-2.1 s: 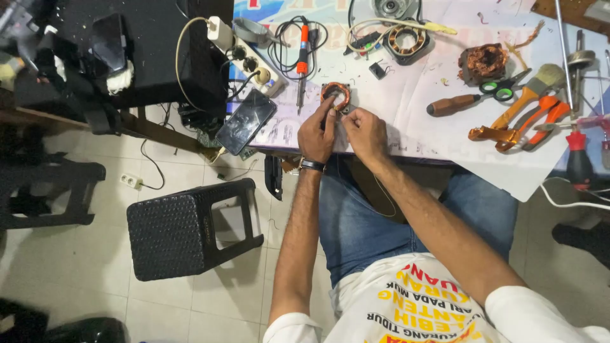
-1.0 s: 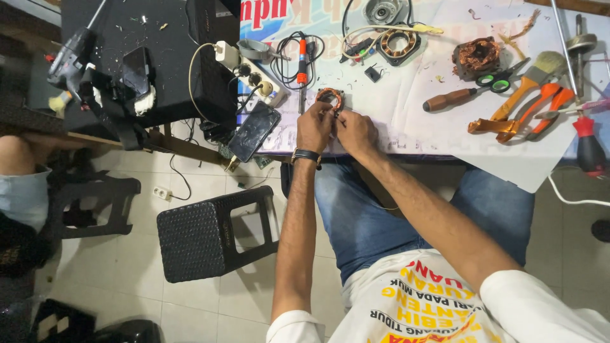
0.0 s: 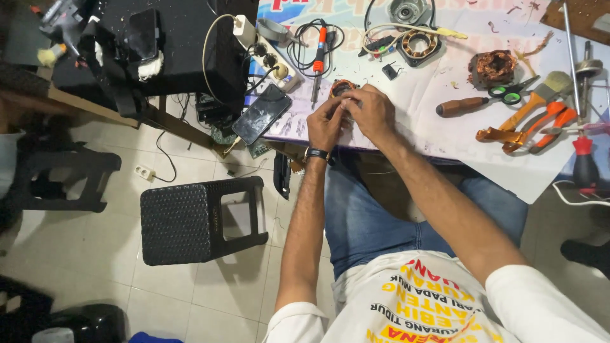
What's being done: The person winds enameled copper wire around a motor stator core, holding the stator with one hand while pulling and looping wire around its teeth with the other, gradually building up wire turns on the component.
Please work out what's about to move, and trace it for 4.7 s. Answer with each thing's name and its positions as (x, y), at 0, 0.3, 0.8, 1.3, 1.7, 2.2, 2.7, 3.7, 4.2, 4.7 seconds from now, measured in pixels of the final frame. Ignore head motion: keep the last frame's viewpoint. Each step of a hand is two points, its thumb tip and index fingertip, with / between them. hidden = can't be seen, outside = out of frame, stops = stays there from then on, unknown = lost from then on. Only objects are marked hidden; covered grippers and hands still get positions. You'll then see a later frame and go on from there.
long thin yellowish winding wire: (377, 172) (364, 175) (408, 178) (448, 180) (382, 200) (401, 270) (418, 233) (476, 205) (487, 214) (528, 243)
right hand: (346, 100)/(343, 95) (359, 92)/(358, 102) (419, 218)/(408, 211) (480, 210)/(509, 180) (396, 255)/(377, 252) outside outside outside unknown

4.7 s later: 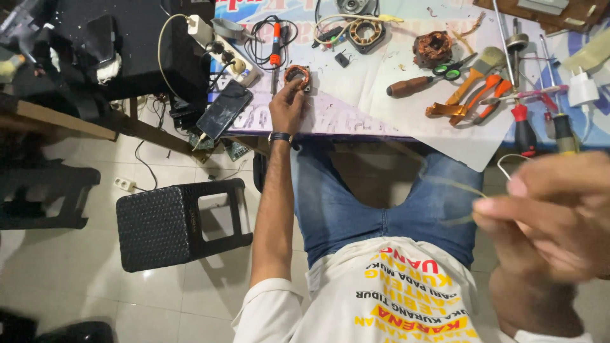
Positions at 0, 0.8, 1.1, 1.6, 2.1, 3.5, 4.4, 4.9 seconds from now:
long thin yellowish winding wire: (429, 176) (310, 153) (310, 155) (315, 154) (311, 154) (316, 149) (323, 90) (359, 163)
left hand: (301, 91)/(301, 77) (297, 96)/(295, 77) (297, 96)/(294, 77) (296, 96)/(293, 76) (296, 96)/(293, 77) (295, 95)/(284, 73) (294, 93)/(293, 80) (294, 98)/(294, 83)
right hand: (533, 207)/(532, 217) (310, 96)/(315, 96) (309, 98)/(312, 97) (313, 91)/(314, 92) (310, 92)/(312, 93) (295, 80)/(298, 84) (359, 105)/(359, 99) (407, 219)/(382, 221)

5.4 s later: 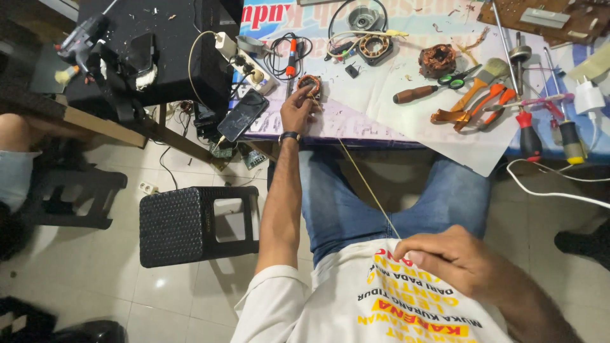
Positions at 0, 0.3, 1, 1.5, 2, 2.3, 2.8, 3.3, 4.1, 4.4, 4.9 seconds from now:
small copper-wound stator ring: (310, 87) (313, 88) (313, 85) (323, 83) (327, 86) (327, 86) (330, 86) (336, 79) stops
long thin yellowish winding wire: (358, 171) (360, 181) (388, 175) (400, 169) (414, 164) (417, 163) (375, 164) (372, 170) (419, 160) (423, 159) (408, 163)
left hand: (310, 100)/(310, 87) (312, 103)/(309, 91) (316, 95)/(315, 91) (314, 100)/(318, 89) (325, 96)/(324, 88) (324, 97)/(327, 88) (328, 94)/(331, 90) (339, 88)/(342, 82) (336, 87)/(339, 77) (338, 82)/(337, 83) (338, 84)/(335, 85)
right hand: (410, 271)/(396, 272) (426, 287)/(399, 278) (461, 272)/(438, 258) (479, 269)/(455, 255) (494, 259)/(466, 245) (496, 256)/(470, 241) (426, 275)/(402, 266) (404, 286)/(397, 287) (458, 282)/(439, 265) (477, 274)/(455, 265) (480, 251)/(471, 257)

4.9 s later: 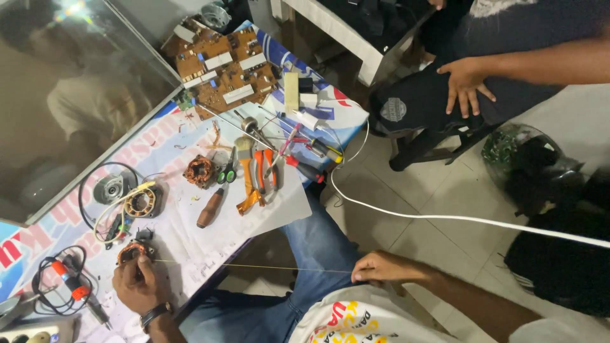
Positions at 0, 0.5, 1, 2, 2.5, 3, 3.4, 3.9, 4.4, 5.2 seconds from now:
small copper-wound stator ring: (135, 255) (136, 254) (137, 260) (138, 269) (137, 269) (137, 266) (136, 268) (137, 265) (132, 266) (138, 265)
long thin yellowish winding wire: (255, 267) (274, 257) (339, 229) outside (240, 334) (241, 318) (241, 313) (244, 318) (223, 299) (148, 282)
left hand: (141, 259)/(141, 258) (142, 256)/(138, 256) (138, 261)/(138, 259) (147, 270)/(147, 265) (142, 271)/(149, 265) (142, 271)/(148, 266) (142, 270)/(145, 263) (147, 268)/(135, 259) (145, 268)/(123, 260) (150, 269)/(143, 263)
right hand: (356, 277)/(356, 285) (387, 258)/(400, 262) (388, 266)/(373, 241) (171, 272)/(178, 274) (175, 260)/(177, 260) (178, 255)/(181, 255) (175, 260)/(180, 259) (167, 263)/(171, 258) (162, 255)/(161, 250) (122, 240)/(131, 239)

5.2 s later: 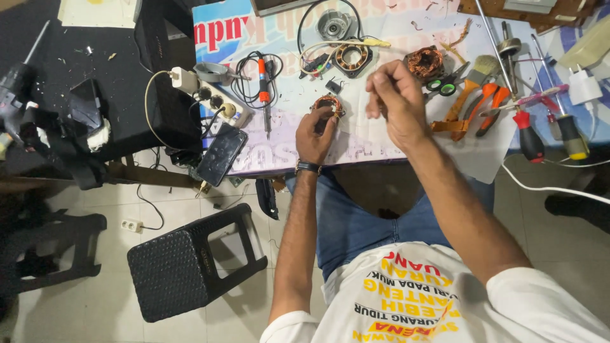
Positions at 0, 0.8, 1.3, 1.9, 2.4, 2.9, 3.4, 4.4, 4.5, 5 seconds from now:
long thin yellowish winding wire: (360, 129) (384, 139) (497, 186) (496, 226) (455, 244) (489, 263) (480, 214) (374, 125) (371, 126) (376, 141)
right hand: (375, 76)/(377, 81) (418, 142)/(407, 138) outside outside outside outside (506, 266)/(496, 257) (349, 121)/(344, 115) (347, 120)/(344, 114) (344, 124)/(338, 118)

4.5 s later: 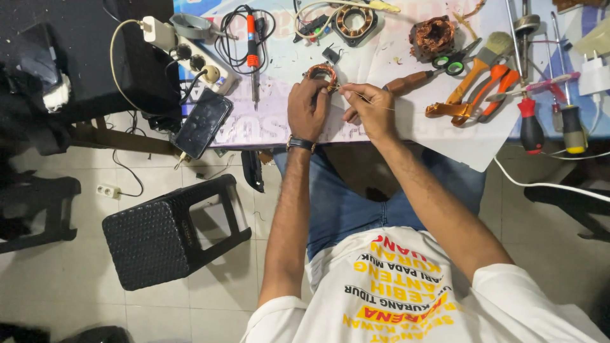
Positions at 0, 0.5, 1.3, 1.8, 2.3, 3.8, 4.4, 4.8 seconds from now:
long thin yellowish winding wire: (372, 102) (376, 120) (371, 124) (372, 130) (370, 108) (327, 63) (323, 76) (322, 40)
left hand: (325, 88)/(329, 85) (325, 88)/(329, 83) (324, 87)/(330, 83) (324, 88)/(329, 83) (322, 86)/(324, 68) (322, 84)/(313, 59) (321, 84)/(309, 59) (321, 87)/(317, 68)
right hand: (346, 93)/(342, 87) (343, 98)/(336, 91) (340, 100)/(334, 92) (333, 102)/(328, 95) (339, 87)/(334, 82) (326, 67)/(321, 56) (320, 64)/(324, 65) (329, 14)/(329, 13)

